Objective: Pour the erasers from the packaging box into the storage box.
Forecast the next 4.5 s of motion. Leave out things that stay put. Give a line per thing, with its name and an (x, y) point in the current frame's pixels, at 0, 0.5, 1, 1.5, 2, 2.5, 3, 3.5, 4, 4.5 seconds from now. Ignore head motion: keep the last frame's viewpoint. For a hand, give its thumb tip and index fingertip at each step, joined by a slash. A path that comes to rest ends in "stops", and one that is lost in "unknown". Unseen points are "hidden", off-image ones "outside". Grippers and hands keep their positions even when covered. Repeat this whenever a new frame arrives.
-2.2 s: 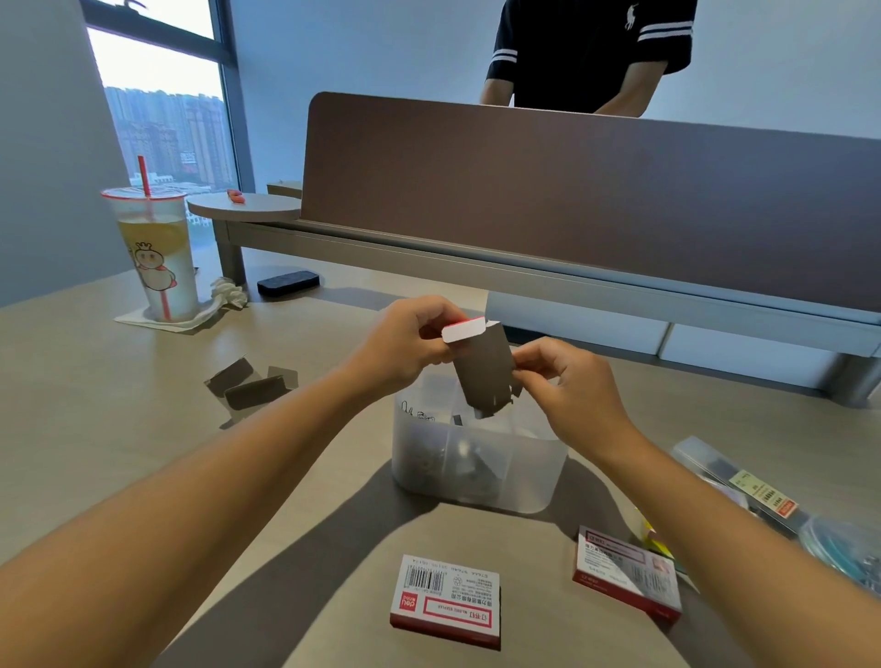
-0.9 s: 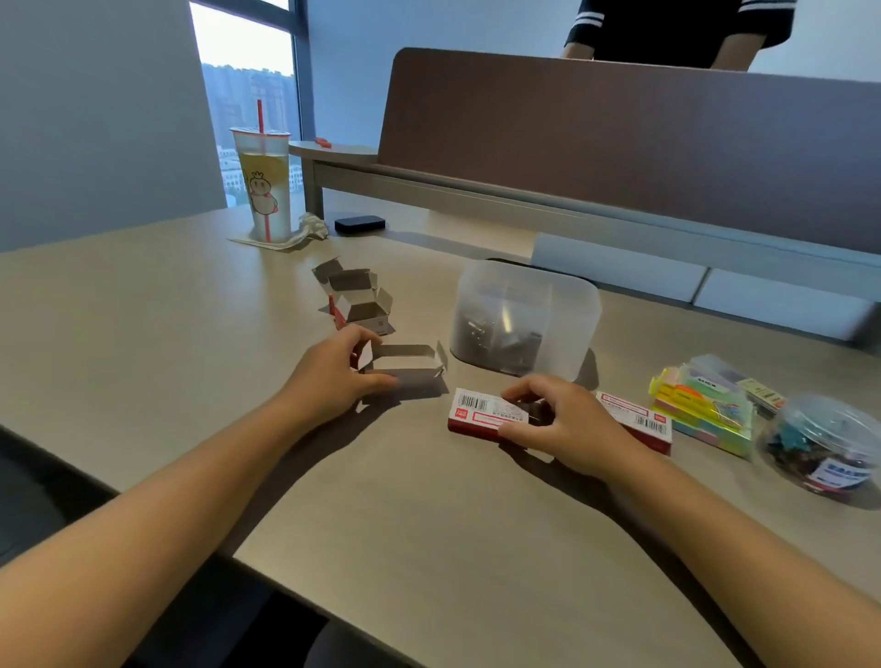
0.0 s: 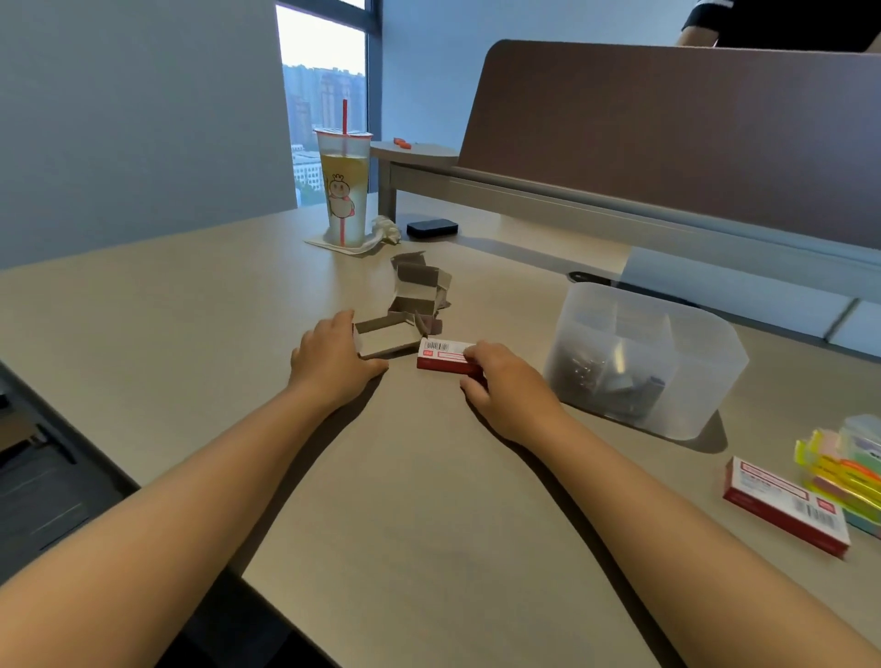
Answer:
red and white box sleeve: (786, 505) (786, 505) (764, 508) (681, 441) (659, 435) (655, 432) (682, 471) (670, 472) (651, 476) (662, 481)
gray cardboard inner tray: hidden hidden hidden hidden hidden hidden (601, 446) (582, 445) (557, 445) (531, 430)
bunch of silver staple strips: hidden hidden hidden hidden hidden hidden (607, 441) (587, 440) (562, 439) (533, 424)
left hand: (388, 357)/(349, 307) (576, 459)/(571, 418) (684, 508)/(676, 429) (677, 463)/(675, 408) (648, 453)/(654, 397) (626, 440)/(639, 395) (613, 465)/(635, 414) (582, 453)/(602, 418) (554, 447)/(577, 414) (533, 433)/(544, 402)
right hand: (455, 370)/(460, 342) (640, 470)/(627, 425) (773, 521)/(768, 472) (708, 456)/(753, 440) (688, 450)/(717, 449) (691, 445)/(733, 428) (659, 480)/(663, 420) (647, 485)/(652, 428) (622, 493)/(630, 432) (637, 497)/(639, 442)

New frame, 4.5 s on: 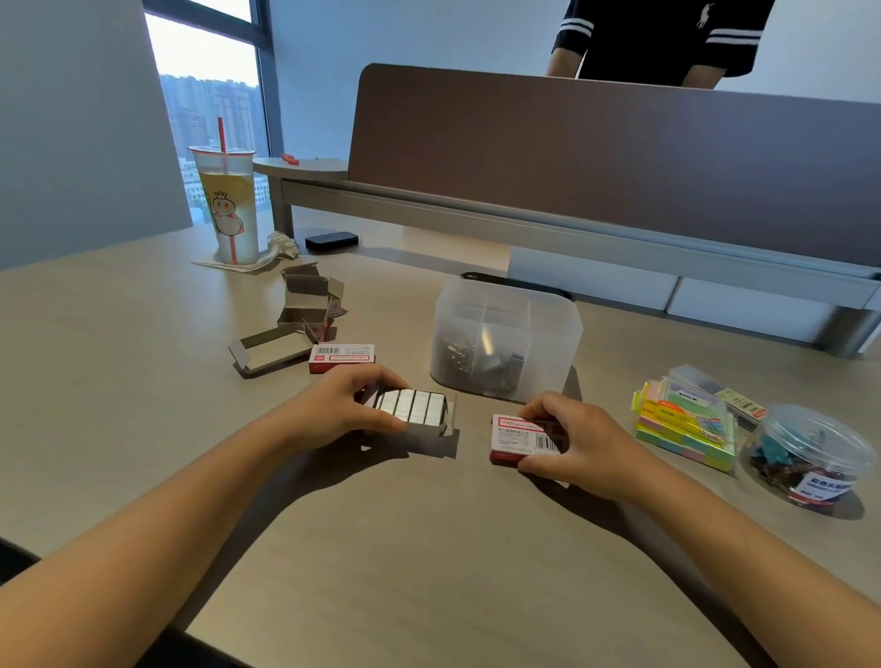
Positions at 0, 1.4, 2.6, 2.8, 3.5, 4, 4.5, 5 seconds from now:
red and white box sleeve: (526, 439) (497, 441) stops
gray cardboard inner tray: (410, 412) (489, 283) (506, 301) (504, 297) (506, 284) (506, 280) (504, 283) (504, 261)
bunch of silver staple strips: (412, 406) (492, 284) (505, 309) (503, 305) (507, 304) (506, 304) (506, 318) (502, 343)
left hand: (413, 415)/(419, 385) (493, 274)/(474, 246) (494, 285)/(501, 273) (489, 271)/(499, 262) (490, 245)/(498, 231) (488, 236)/(497, 222) (487, 243)/(495, 231) (484, 227)/(492, 213)
right hand: (505, 455)/(507, 409) (498, 287)/(507, 278) (520, 292)/(525, 279) (520, 285)/(525, 270) (525, 257)/(521, 249) (526, 254)/(517, 251) (522, 258)/(514, 257) (523, 250)/(514, 247)

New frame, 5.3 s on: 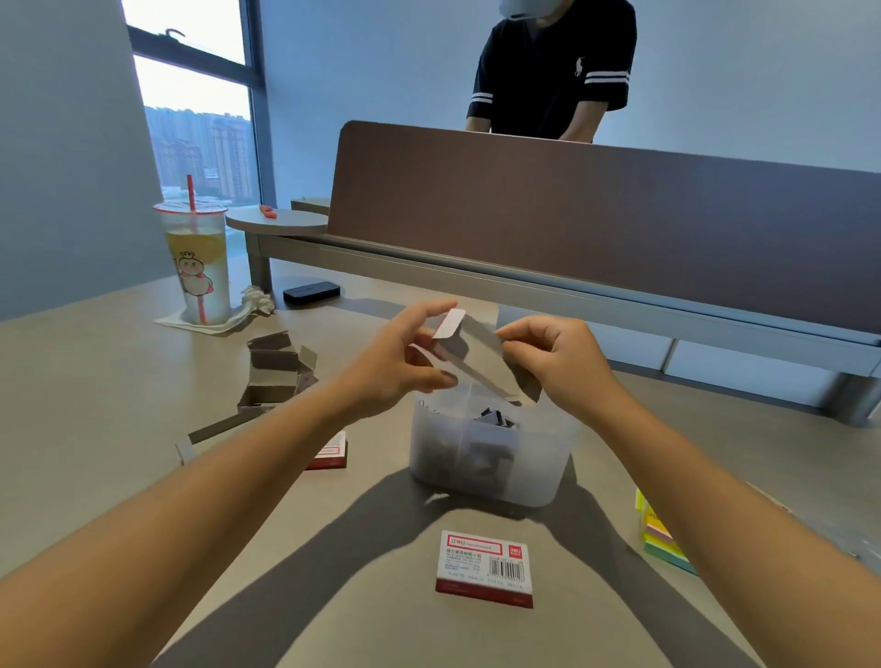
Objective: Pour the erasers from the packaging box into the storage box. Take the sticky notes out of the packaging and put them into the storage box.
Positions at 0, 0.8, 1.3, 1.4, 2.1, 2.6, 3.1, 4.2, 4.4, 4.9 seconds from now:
red and white box sleeve: (485, 567) (454, 552) (316, 456) (310, 443) (318, 440) stops
gray cardboard inner tray: (485, 358) (334, 517) (254, 456) (248, 447) (238, 454) stops
small yellow and clear wrapper: hidden (679, 490) (679, 490) (679, 490) (679, 490) (665, 490) (588, 487) (535, 483) (533, 483) (513, 474)
left hand: (455, 366)/(463, 298) (328, 529)/(308, 493) (259, 474)/(221, 447) (261, 466)/(224, 432) (505, 575)/(504, 525) (586, 577)/(580, 520) (592, 529)/(613, 516) (540, 487)/(553, 486) (538, 487)/(547, 484) (505, 469)/(524, 470)
right hand: (501, 333)/(484, 330) (458, 579)/(450, 528) (299, 509)/(318, 439) (291, 494)/(310, 427) (556, 570)/(545, 534) (693, 544)/(676, 517) (658, 519)/(672, 502) (580, 491)/(602, 519) (581, 495)/(607, 516) (589, 500)/(589, 508)

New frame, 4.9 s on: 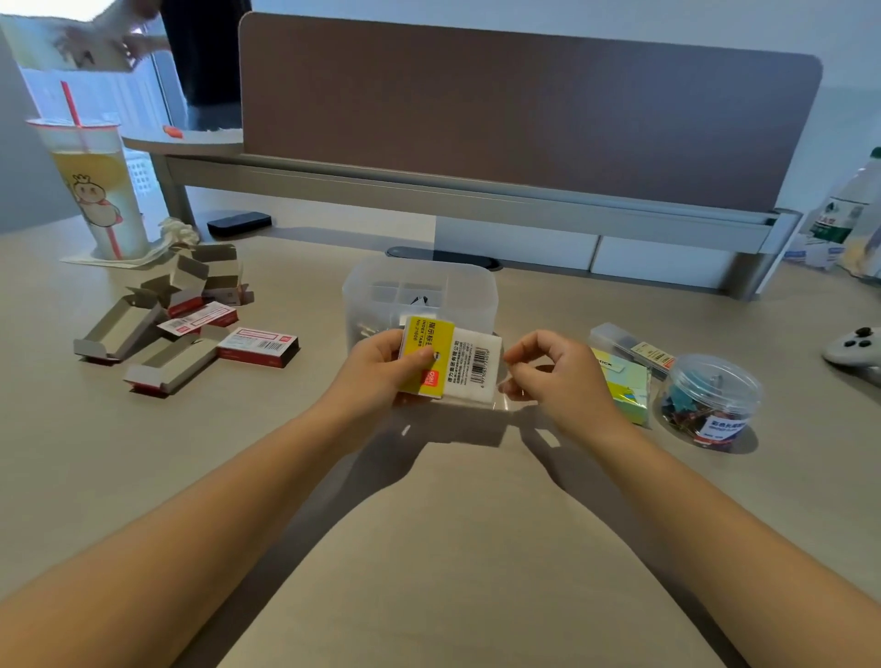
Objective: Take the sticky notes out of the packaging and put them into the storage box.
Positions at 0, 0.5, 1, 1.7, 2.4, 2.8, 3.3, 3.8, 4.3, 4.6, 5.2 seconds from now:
small yellow and clear wrapper: (450, 361) (412, 356) (385, 359) (385, 369) (396, 382) (392, 375) (391, 376) (382, 383) (360, 407) (277, 376) (251, 372)
multicolored sticky index tabs: hidden (444, 359) (452, 362) (480, 364) (490, 261) (478, 270) (469, 287) (456, 307) stops
left hand: (430, 338)/(446, 335) (385, 342)/(396, 335) (362, 343)/(370, 342) (360, 347)/(369, 346) (375, 356)/(375, 347) (373, 349)/(371, 340) (373, 352)/(371, 344) (367, 360)/(365, 346) (387, 461)/(373, 397) (304, 430)/(281, 368) (439, 443)/(437, 396)
right hand: (508, 359)/(504, 360) (444, 360)/(443, 361) (481, 354)/(473, 360) (490, 355)/(501, 347) (511, 242)/(521, 209) (485, 246)/(484, 214) (471, 269)/(471, 243) (468, 289)/(467, 277) (425, 426)/(419, 395) (423, 425)/(417, 399) (486, 434)/(476, 408)

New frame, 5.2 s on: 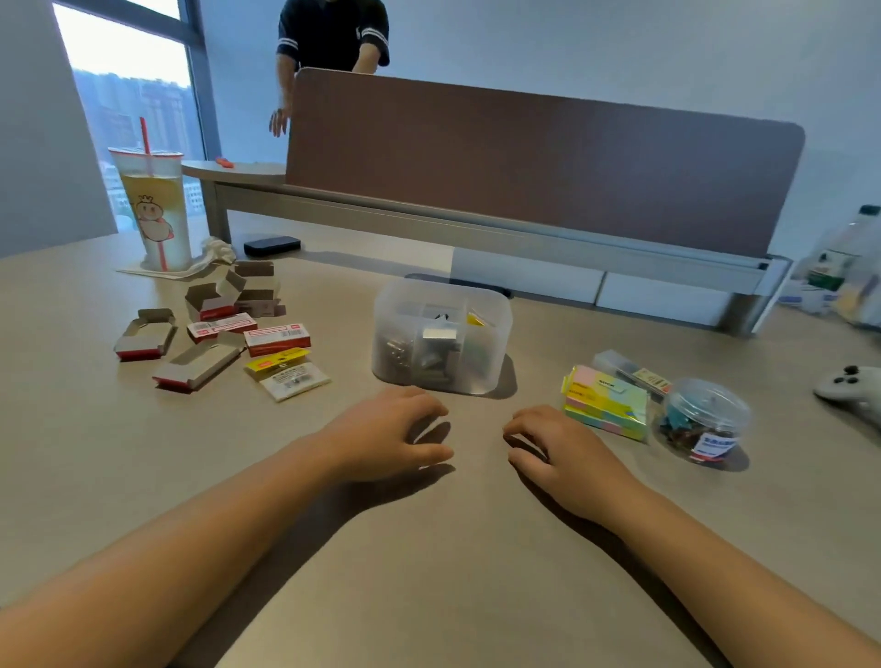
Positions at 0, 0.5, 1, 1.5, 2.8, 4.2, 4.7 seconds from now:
large yellow and clear wrapper: (606, 395) (602, 392) (549, 400) (493, 417) (460, 399) (449, 383) (410, 323)
pink sticky note strips: hidden hidden hidden hidden hidden (504, 363) (481, 288)
left hand: (459, 444)/(457, 404) (522, 456)/(514, 410) (515, 404)/(502, 357) (482, 379)/(471, 349) (465, 363)/(458, 356) (448, 355)/(454, 349) (403, 292)/(406, 287)
right hand: (501, 439)/(492, 417) (609, 411)/(597, 389) (581, 378)/(565, 357) (526, 380)/(538, 391) (491, 375)/(508, 379) (507, 363)/(505, 368) (512, 275)/(499, 286)

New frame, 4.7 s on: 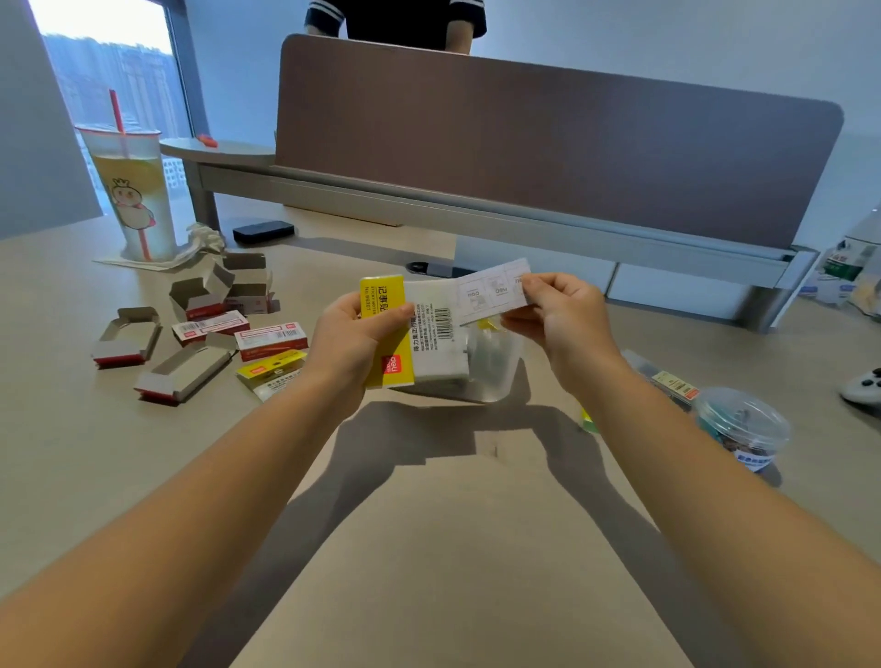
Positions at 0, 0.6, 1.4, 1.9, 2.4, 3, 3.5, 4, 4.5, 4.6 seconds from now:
large yellow and clear wrapper: (414, 331) (381, 304) (378, 304) (380, 309) (372, 310) (374, 305) (370, 299) stops
pink sticky note strips: (491, 291) (461, 263) (452, 297) hidden hidden hidden hidden (454, 301) hidden hidden
blue sticky note strips: hidden hidden hidden hidden hidden (412, 308) (432, 296) (478, 260) (461, 290) (458, 295)
left hand: (406, 296)/(409, 292) (379, 275)/(379, 274) (376, 279)/(375, 277) (378, 285)/(375, 279) (361, 285)/(363, 279) (359, 278)/(357, 270) (354, 274)/(351, 264) (356, 269)/(358, 266) stops
right hand: (526, 275)/(512, 289) (483, 234)/(478, 243) (450, 272)/(456, 267) (407, 303)/(433, 279) (435, 289)/(422, 291) (414, 294)/(409, 305) (441, 281)/(438, 294) (506, 231)/(501, 243) (466, 258)/(467, 264) (455, 269)/(456, 266)

